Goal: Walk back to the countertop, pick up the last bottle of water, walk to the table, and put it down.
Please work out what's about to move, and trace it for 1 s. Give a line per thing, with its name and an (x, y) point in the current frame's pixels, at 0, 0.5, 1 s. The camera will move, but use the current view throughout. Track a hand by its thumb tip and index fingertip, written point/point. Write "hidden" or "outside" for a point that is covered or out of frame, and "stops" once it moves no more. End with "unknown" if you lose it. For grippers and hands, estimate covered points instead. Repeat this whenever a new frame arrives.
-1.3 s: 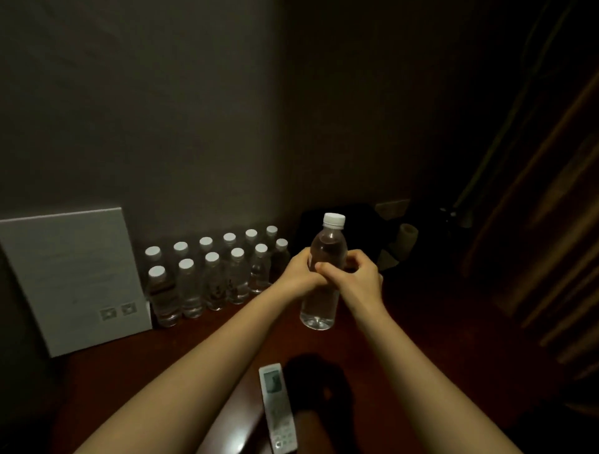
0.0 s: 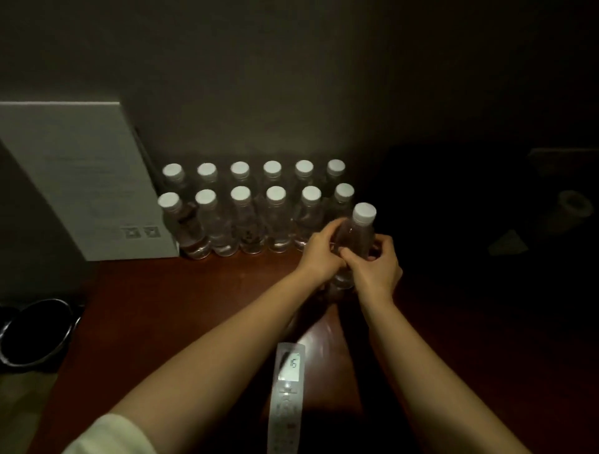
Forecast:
clear water bottle with white cap: (352, 247) (372, 231) (369, 221)
left hand: (346, 261)/(345, 222) (364, 230)/(368, 197) (358, 226)/(367, 191)
right hand: (339, 249)/(363, 238) (355, 236)/(378, 221) (356, 227)/(376, 211)

